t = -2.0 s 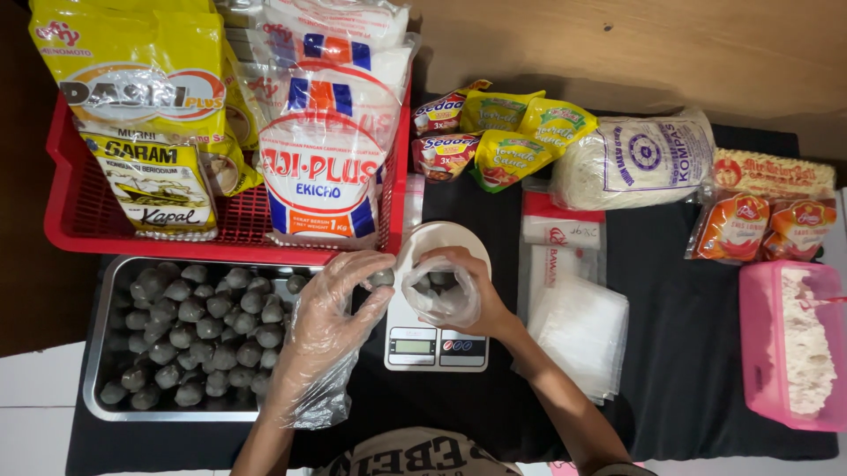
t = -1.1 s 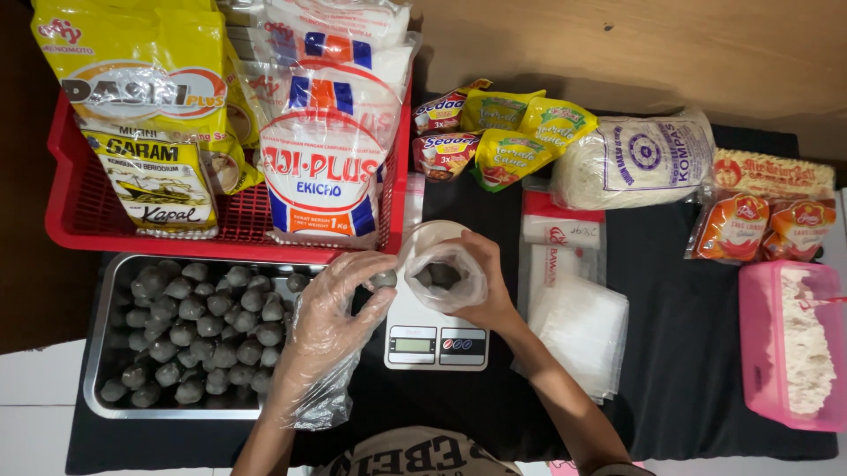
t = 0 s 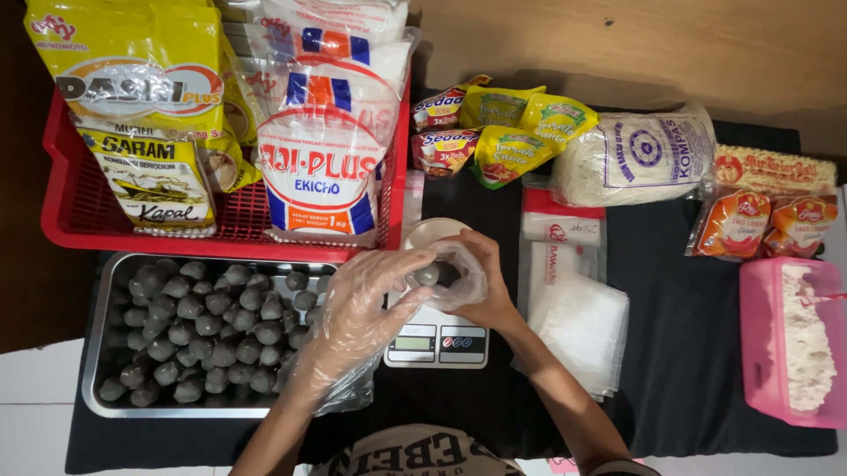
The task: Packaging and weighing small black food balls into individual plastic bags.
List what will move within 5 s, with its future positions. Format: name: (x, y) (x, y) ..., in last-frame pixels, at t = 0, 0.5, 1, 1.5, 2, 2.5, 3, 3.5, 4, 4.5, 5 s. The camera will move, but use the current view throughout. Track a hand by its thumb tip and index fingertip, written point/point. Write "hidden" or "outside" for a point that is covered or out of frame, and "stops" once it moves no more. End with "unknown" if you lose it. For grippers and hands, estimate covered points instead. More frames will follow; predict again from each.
left hand: (435, 286)/(435, 254) (441, 293)/(446, 265) (440, 295)/(448, 270) (428, 302)/(430, 291) (436, 298)/(444, 293) (429, 288)/(438, 278) (424, 290)/(427, 293) (417, 293)/(435, 290) (418, 297)/(438, 289) (417, 302)/(432, 286) (366, 304)/(367, 285)
right hand: (434, 308)/(463, 233) (431, 307)/(465, 233) (434, 307)/(466, 232) (437, 313)/(465, 236) (432, 315)/(468, 233) (433, 318)/(466, 247) (439, 332)/(445, 257) (448, 324)/(485, 222) (424, 323)/(442, 248) (423, 301)/(434, 255) (429, 307)/(438, 262)

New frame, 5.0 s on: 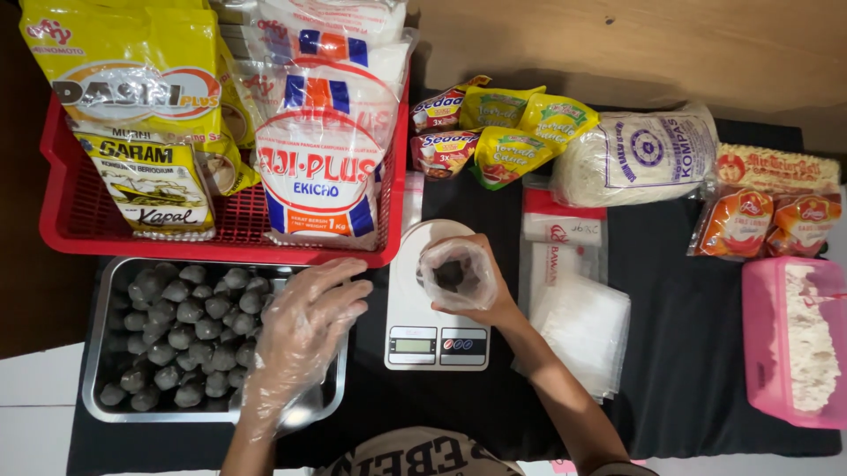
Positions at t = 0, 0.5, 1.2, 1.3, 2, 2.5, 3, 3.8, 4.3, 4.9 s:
left hand: (365, 306)/(366, 287) (337, 307)/(336, 290) (334, 337)/(324, 308) (333, 345)/(324, 316) (323, 365)/(324, 333) (323, 343)/(320, 315) (324, 336)/(317, 309) (321, 330)/(325, 301) (320, 331)/(323, 299) (327, 326)/(321, 294)

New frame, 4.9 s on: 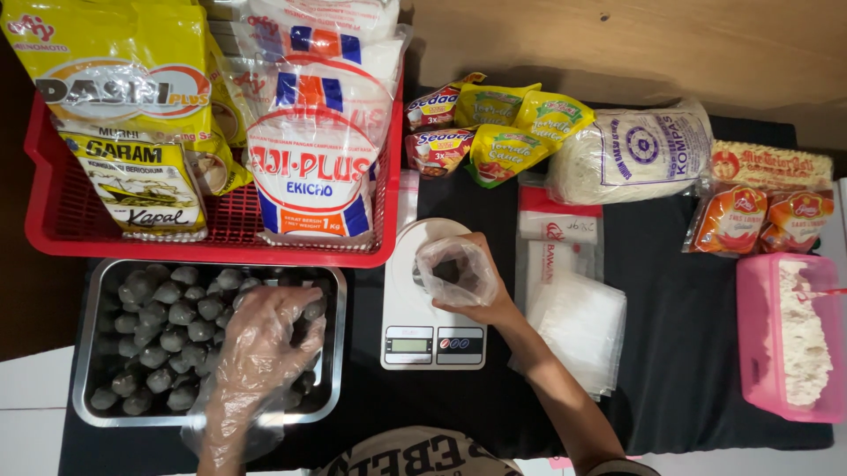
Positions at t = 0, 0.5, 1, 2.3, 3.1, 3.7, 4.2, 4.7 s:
small black food ball: (314, 309) (316, 300) (319, 297) (348, 277) (392, 274) (421, 273) (444, 275) hidden
left hand: (322, 326)/(315, 294) (322, 314)/(323, 285) (321, 307)/(327, 289) (352, 292)/(343, 264) (401, 283)/(400, 261) (432, 288)/(423, 259) (450, 291)/(445, 261) (449, 301)/(457, 276)

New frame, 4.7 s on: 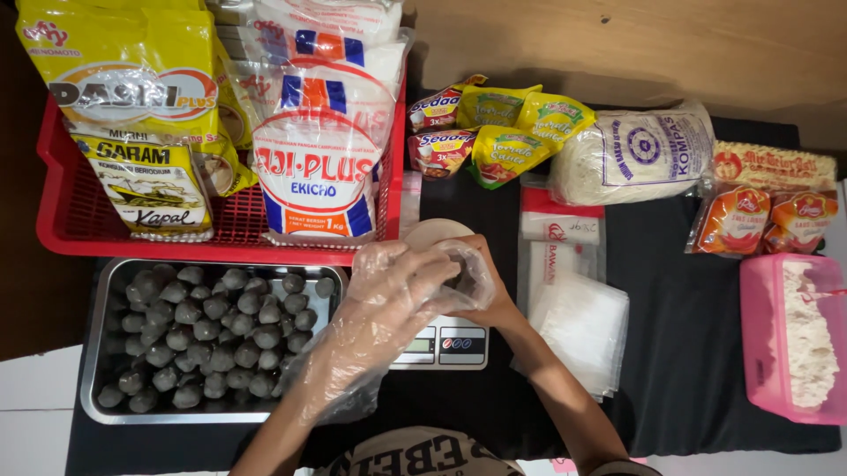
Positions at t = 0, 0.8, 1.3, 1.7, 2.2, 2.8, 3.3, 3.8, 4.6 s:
left hand: (450, 300)/(457, 275) (460, 310)/(453, 264) (459, 314)/(443, 282) (459, 314)/(457, 265) (446, 313)/(460, 281) (404, 311)/(422, 290) (384, 302)/(401, 275) (363, 296)/(372, 270) (323, 296)/(322, 271)
right hand: (434, 311)/(447, 249) (435, 324)/(442, 246) (432, 314)/(443, 245) (434, 313)/(445, 247) (431, 312)/(442, 245) (423, 314)/(428, 259) (425, 317)/(426, 268) (419, 315)/(429, 257) (426, 316)/(439, 257)

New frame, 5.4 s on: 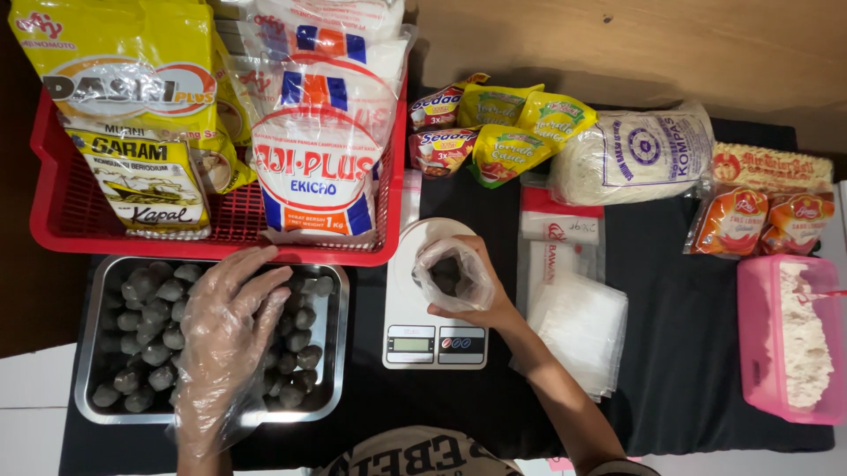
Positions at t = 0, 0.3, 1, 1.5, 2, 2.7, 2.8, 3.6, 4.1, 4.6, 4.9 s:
left hand: (289, 291)/(286, 273) (285, 296)/(283, 276) (302, 308)/(295, 281) (319, 323)/(309, 283) (310, 317)/(301, 282) (303, 325)/(297, 295) (303, 327)/(298, 293) (297, 323)/(308, 298) (304, 310)/(297, 283) (296, 303)/(294, 276) (292, 298)/(289, 269)

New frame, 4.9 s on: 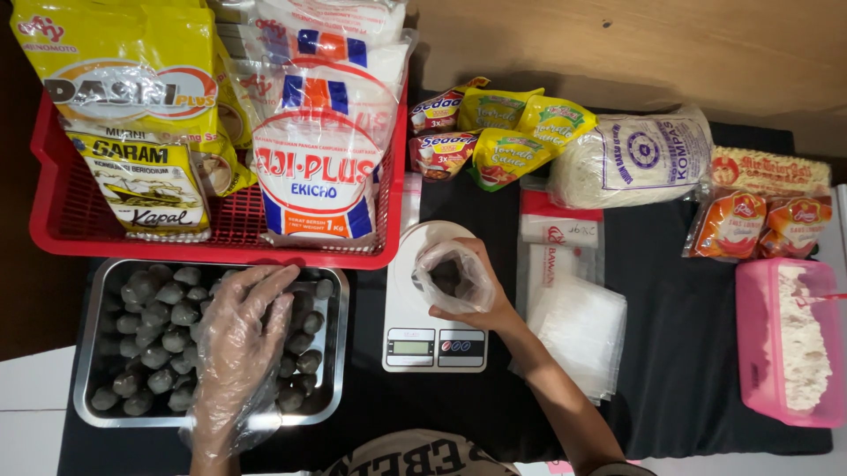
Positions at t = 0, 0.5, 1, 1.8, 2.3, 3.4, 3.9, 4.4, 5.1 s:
small black food ball: (282, 292) (282, 290) (292, 287) (321, 286) (331, 294) (393, 280) (413, 279) (429, 284) (446, 287)
left hand: (292, 299)/(289, 270) (296, 303)/(289, 273) (299, 304)/(300, 268) (329, 306)/(327, 266) (353, 315)/(337, 273) (412, 292)/(407, 252) (425, 294)/(424, 256) (441, 301)/(440, 260) (448, 301)/(459, 260)

